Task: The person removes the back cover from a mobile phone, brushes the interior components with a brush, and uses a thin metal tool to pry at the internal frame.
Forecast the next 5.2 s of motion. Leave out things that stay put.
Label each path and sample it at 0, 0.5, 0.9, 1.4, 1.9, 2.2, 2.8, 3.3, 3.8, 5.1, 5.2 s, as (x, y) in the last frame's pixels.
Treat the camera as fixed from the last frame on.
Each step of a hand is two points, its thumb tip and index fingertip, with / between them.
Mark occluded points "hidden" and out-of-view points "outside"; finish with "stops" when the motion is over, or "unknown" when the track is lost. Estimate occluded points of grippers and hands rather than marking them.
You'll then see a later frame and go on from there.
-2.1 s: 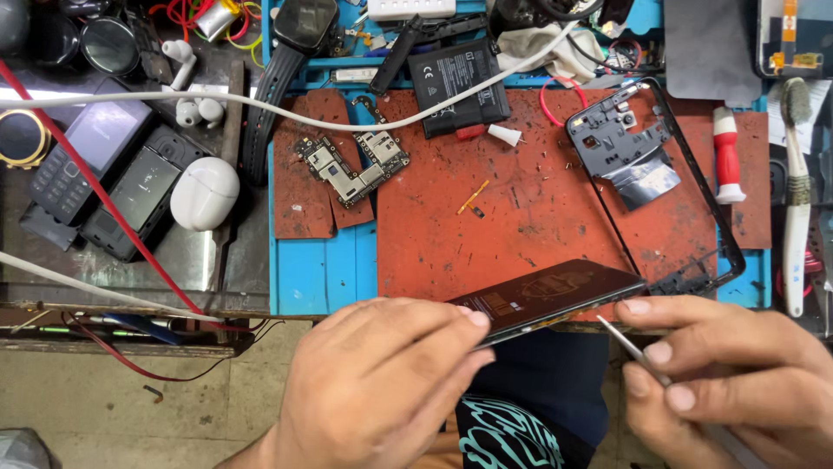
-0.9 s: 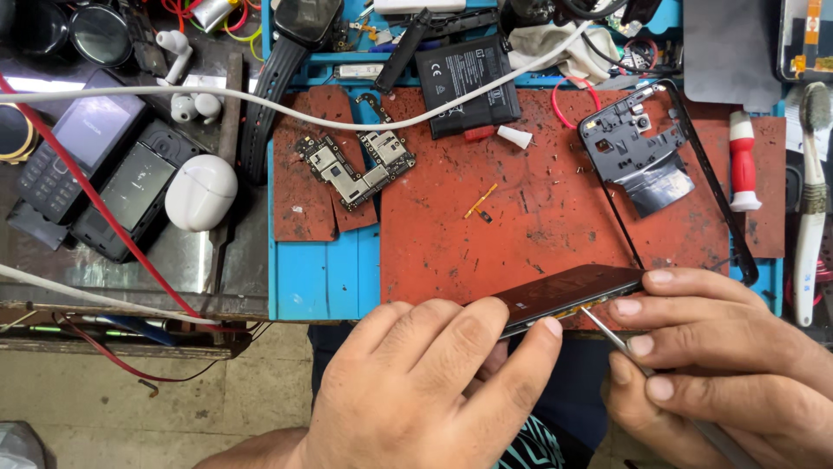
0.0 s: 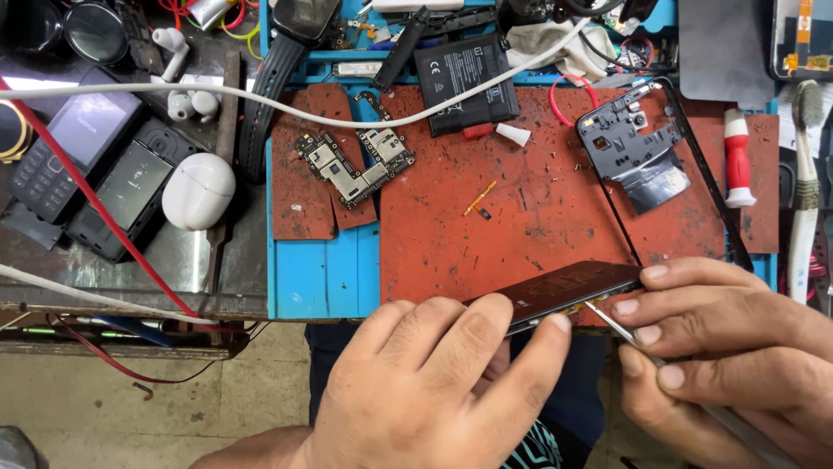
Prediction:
metal tweezers: (682, 386) (693, 388) (689, 389) (700, 386) (694, 381) (693, 382) (693, 385) (686, 385) (681, 380) (676, 390) (675, 387)
left hand: (507, 356)/(556, 315) (539, 371)/(573, 311) (539, 368)/(572, 309) (543, 373)/(577, 314) (538, 374)/(571, 316) (537, 368)/(573, 315) (540, 375)/(572, 312) (535, 369)/(570, 314) (537, 372)/(570, 311) (523, 369)/(546, 331) (523, 373)/(537, 336)
right hand: (615, 349)/(684, 362) (621, 361)/(683, 366) (616, 364)/(668, 371) (631, 361)/(696, 372) (630, 358)/(689, 367) (632, 359)/(687, 366) (633, 366)/(687, 369) (635, 370)/(672, 371) (617, 365)/(677, 373) (624, 381)/(660, 381) (617, 373)/(653, 376)

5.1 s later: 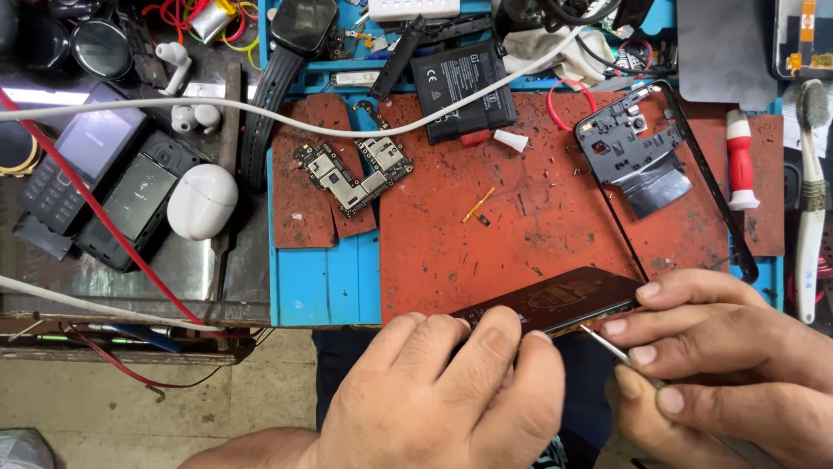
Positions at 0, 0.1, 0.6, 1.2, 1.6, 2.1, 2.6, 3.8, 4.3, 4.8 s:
metal tweezers: (678, 396) (677, 393) (666, 389) (655, 390) (649, 389) (658, 396) (648, 392) (645, 390) (645, 387) (640, 384)
left hand: (521, 376)/(544, 338) (521, 380)/(534, 343) (518, 366)/(544, 336) (523, 374)/(542, 327) (519, 373)/(542, 324) (519, 382)/(542, 332) (505, 363)/(539, 332) (511, 385)/(520, 330) (513, 388)/(520, 331) (516, 381)/(526, 328)
right hand: (625, 386)/(661, 387) (618, 378)/(655, 382) (601, 372)/(652, 383) (595, 393)/(630, 395) (592, 397)/(624, 388) (632, 399)/(646, 394) (614, 398)/(637, 389) (596, 394)/(635, 389) (585, 367)/(644, 391) (578, 365)/(628, 389)

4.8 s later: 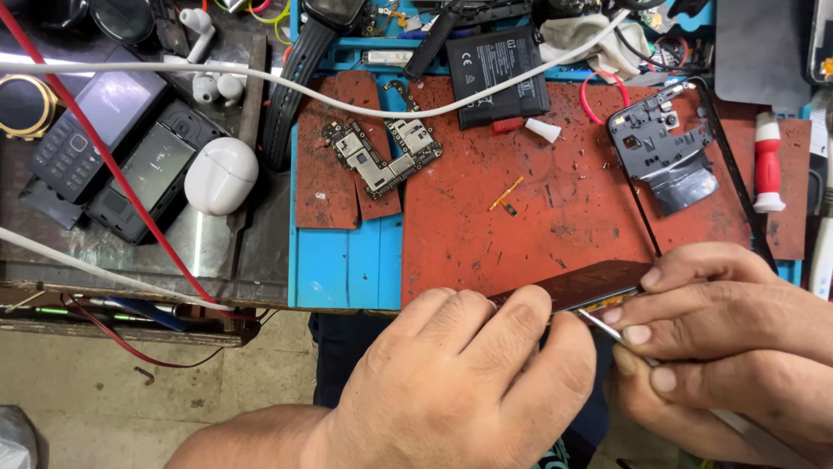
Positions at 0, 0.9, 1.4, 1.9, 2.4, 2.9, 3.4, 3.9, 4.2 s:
metal tweezers: (674, 379) (676, 385) (698, 388) (693, 384) (699, 381) (696, 383) (682, 385) stops
left hand: (555, 369)/(570, 316) (549, 375)/(581, 313) (548, 374)/(585, 315) (553, 373)/(588, 311) stops
right hand: (608, 360)/(664, 383) (647, 403)/(667, 382) (633, 380)/(686, 380) (632, 370)/(681, 369) (629, 360)/(683, 363) (655, 399)/(682, 372) (620, 398)/(656, 384) stops

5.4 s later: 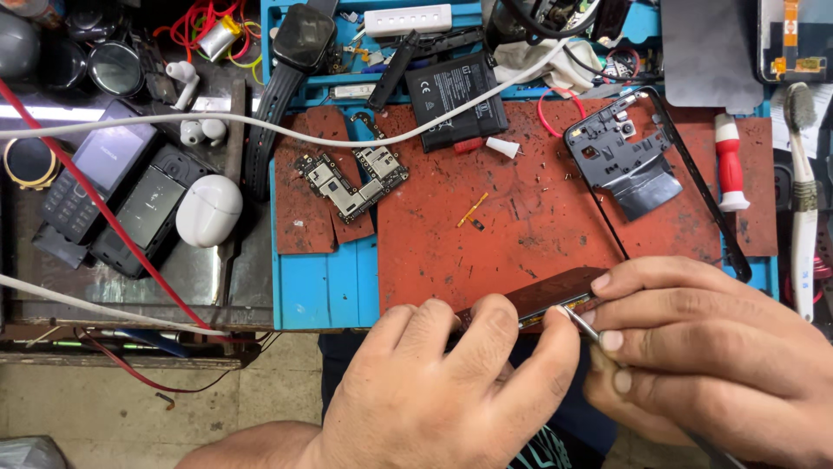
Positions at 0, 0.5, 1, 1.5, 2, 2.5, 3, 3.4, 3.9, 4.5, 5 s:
opened smartphone with exposed battery: (531, 298) (534, 298) (533, 297) (542, 297) (554, 310) (541, 336) (509, 327) (497, 335) (445, 383) (459, 366) (464, 354)
metal tweezers: (649, 388) (685, 379) (672, 380) (712, 374) (780, 387) outside (794, 212) (762, 117) (741, 129) stops
black plastic phone frame: (656, 188) (656, 188) (656, 188) (656, 188) (656, 188) (656, 188) (656, 188) (656, 188) (656, 188) (612, 241) (654, 225)
left hand: (533, 359)/(556, 314) (530, 366)/(558, 315) (530, 363)/(556, 314) (529, 372)/(561, 315) (503, 385)/(549, 302) (505, 375)/(519, 313) (490, 360)/(486, 322) (474, 367)/(473, 333) (409, 382)/(468, 320) (411, 373)/(483, 286) (351, 323)/(490, 283)
right hand: (595, 394)/(624, 372) (630, 374)/(669, 366) (604, 372)/(652, 365) (647, 343)/(706, 365) (732, 349)/(784, 373) (830, 350)/outside (781, 245)/(791, 240) (790, 204)/(832, 179) (636, 305)/(712, 227) (626, 408)/(636, 289) (707, 339)/(629, 304)

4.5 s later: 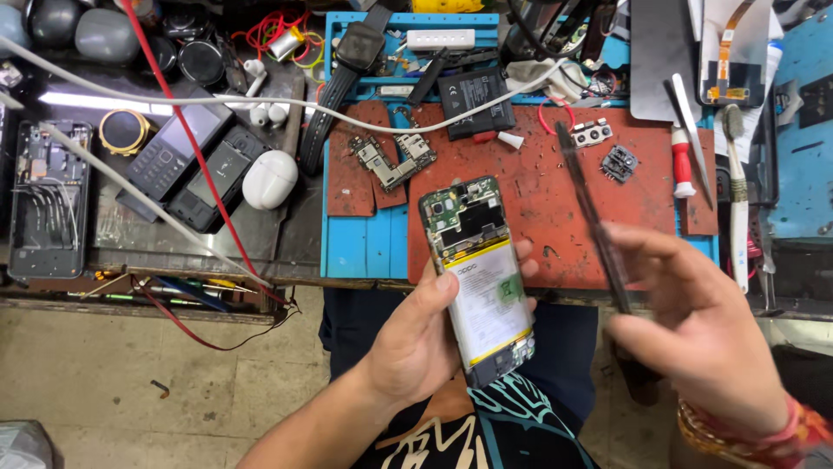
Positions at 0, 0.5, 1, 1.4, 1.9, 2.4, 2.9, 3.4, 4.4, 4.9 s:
opened smartphone with exposed battery: (478, 280) (481, 276) (484, 286) (502, 319) (507, 392) (505, 403) (496, 406) (497, 406) (517, 404) (539, 407)
black plastic phone frame: (592, 221) (626, 215) (523, 282) (521, 314) (522, 395) (522, 409) (511, 412) (509, 414) (525, 418) (545, 421)
left hand: (446, 273)/(496, 228) (395, 245)/(501, 228) (430, 286)/(500, 286) (500, 328)/(520, 271) (494, 399)/(524, 372) (483, 395)/(518, 378) (474, 380)/(496, 363) (458, 385)/(482, 362) (482, 426)/(502, 403) (478, 404)/(498, 398)
right hand: (603, 317)/(610, 235) (663, 277)/(606, 259) (561, 314)/(522, 307) (568, 336)/(577, 313) (557, 353)/(536, 322) (546, 366)/(530, 348) (550, 378)/(530, 352) (556, 394)/(540, 365) (546, 411)/(537, 394) (577, 405)/(566, 379)

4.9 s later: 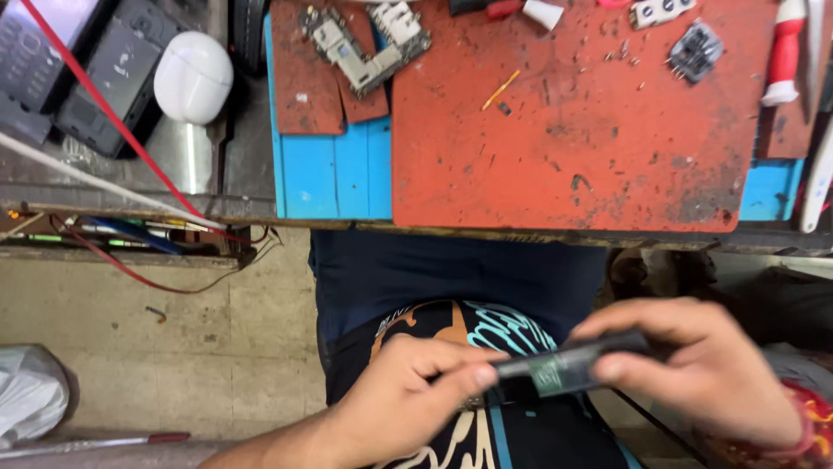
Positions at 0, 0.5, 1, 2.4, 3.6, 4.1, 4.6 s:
opened smartphone with exposed battery: (553, 373) (560, 356) (554, 379) (468, 336) (514, 393) (518, 390) (507, 420)
black plastic phone frame: (553, 371) (562, 350) (554, 374) (470, 335) (514, 393) (518, 390) (510, 428)
left hand: (484, 375)/(507, 364) (528, 368)/(540, 329) (517, 373)/(528, 353) (402, 328)/(405, 300) (485, 395)/(488, 384) (484, 396)/(488, 382) (547, 362)/(569, 384)
right hand: (596, 367)/(586, 336) (584, 368)/(573, 332) (607, 380)/(591, 353) (538, 382)/(530, 353) (534, 413)/(535, 386) (543, 408)/(567, 378) (573, 419)/(607, 388)

